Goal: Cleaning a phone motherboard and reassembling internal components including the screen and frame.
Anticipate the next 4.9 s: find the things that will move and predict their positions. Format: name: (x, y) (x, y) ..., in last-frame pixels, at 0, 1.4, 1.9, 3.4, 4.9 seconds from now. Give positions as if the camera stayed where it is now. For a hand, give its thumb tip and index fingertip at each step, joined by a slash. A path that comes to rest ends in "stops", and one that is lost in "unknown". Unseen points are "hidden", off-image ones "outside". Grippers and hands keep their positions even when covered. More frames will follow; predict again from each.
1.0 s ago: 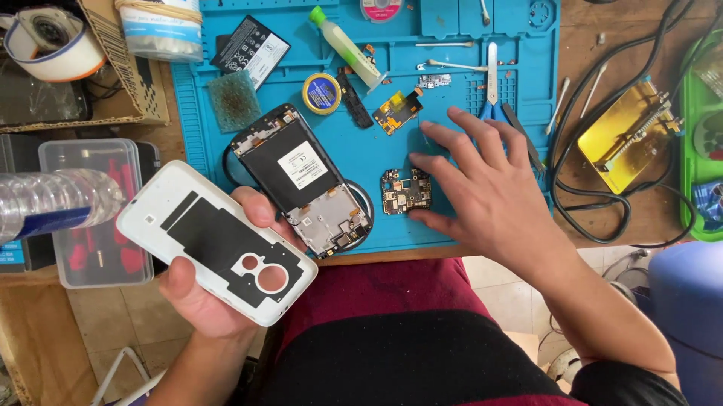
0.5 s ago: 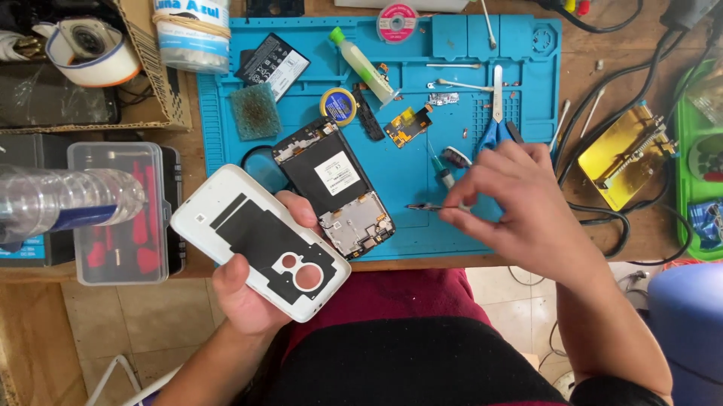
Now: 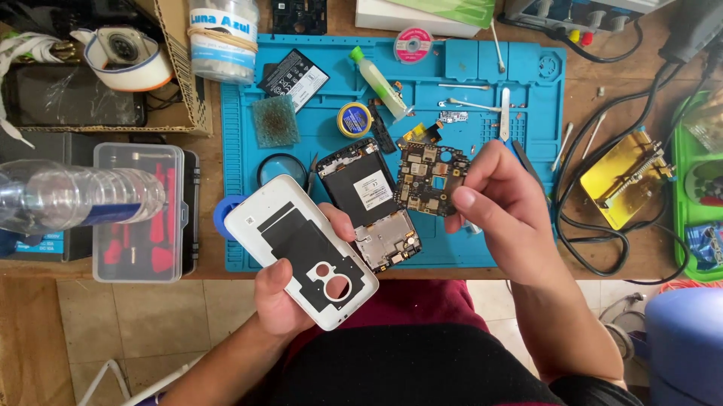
white phone back cover: (300, 251) (320, 248) (295, 221) (272, 244) (268, 246)
opened phone frame with screen: (368, 205) (390, 212) (362, 189) (340, 205) (325, 205)
phone motherboard: (432, 178) (384, 190) (347, 163) (339, 187) (326, 191)
small charging circuit board: (453, 116) (450, 116) (449, 115) (354, 238) hidden
black plastic speaker strip: (381, 130) (381, 130) (381, 130) (379, 128) (316, 234)
left hand: (286, 261)/(321, 217) (295, 240)/(331, 211) (274, 212)/(306, 181) (244, 240)/(292, 216) (244, 241)/(296, 218)
right hand: (456, 194)/(471, 197) (461, 118)/(477, 113) (466, 102)/(485, 116) (377, 150)/(404, 122) (306, 226)/(330, 181)

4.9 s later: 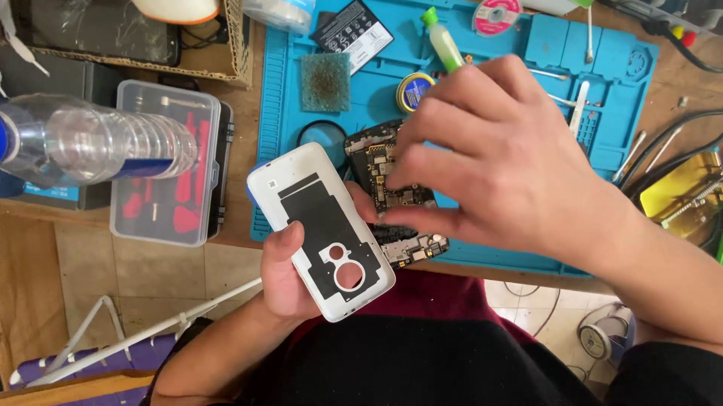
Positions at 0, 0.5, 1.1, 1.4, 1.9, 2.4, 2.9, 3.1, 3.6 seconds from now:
white phone back cover: (321, 231) (331, 231) (328, 229) (327, 236) (346, 245) (376, 240) (394, 243) (398, 248) (402, 236)
opened phone frame with screen: (390, 194) (400, 190) (405, 193) (405, 203) (424, 216) (449, 219) (472, 267) (476, 287) (482, 232)
phone motherboard: (392, 178) (407, 175) (407, 172) (407, 183) (428, 198) (455, 203) (467, 204) (474, 205) (485, 207)
black plastic speaker strip: (392, 232) (401, 228) (415, 234) (415, 244) (431, 259) (456, 262) (469, 282) (476, 293) hidden
black Motorola battery: (352, 36) (352, 36) (352, 36) (352, 36) (349, 44) (443, 59) (422, 287) (420, 292) (421, 267)
left hand: (300, 225)/(350, 202) (307, 222)/(360, 203) (303, 219)/(354, 201) (304, 224)/(350, 202) (317, 227)/(374, 203) (328, 209)/(413, 208) (352, 209)/(447, 231) (360, 203)/(425, 207) (357, 200)/(444, 199)
right hand: (372, 217)/(405, 170) (396, 238)/(424, 219) (414, 251)/(444, 232) (405, 119)/(431, 100) (374, 70)/(364, 20) (451, 43)/(441, 18) (393, 280)/(391, 272) (380, 263)/(388, 225) (410, 332)/(431, 228)

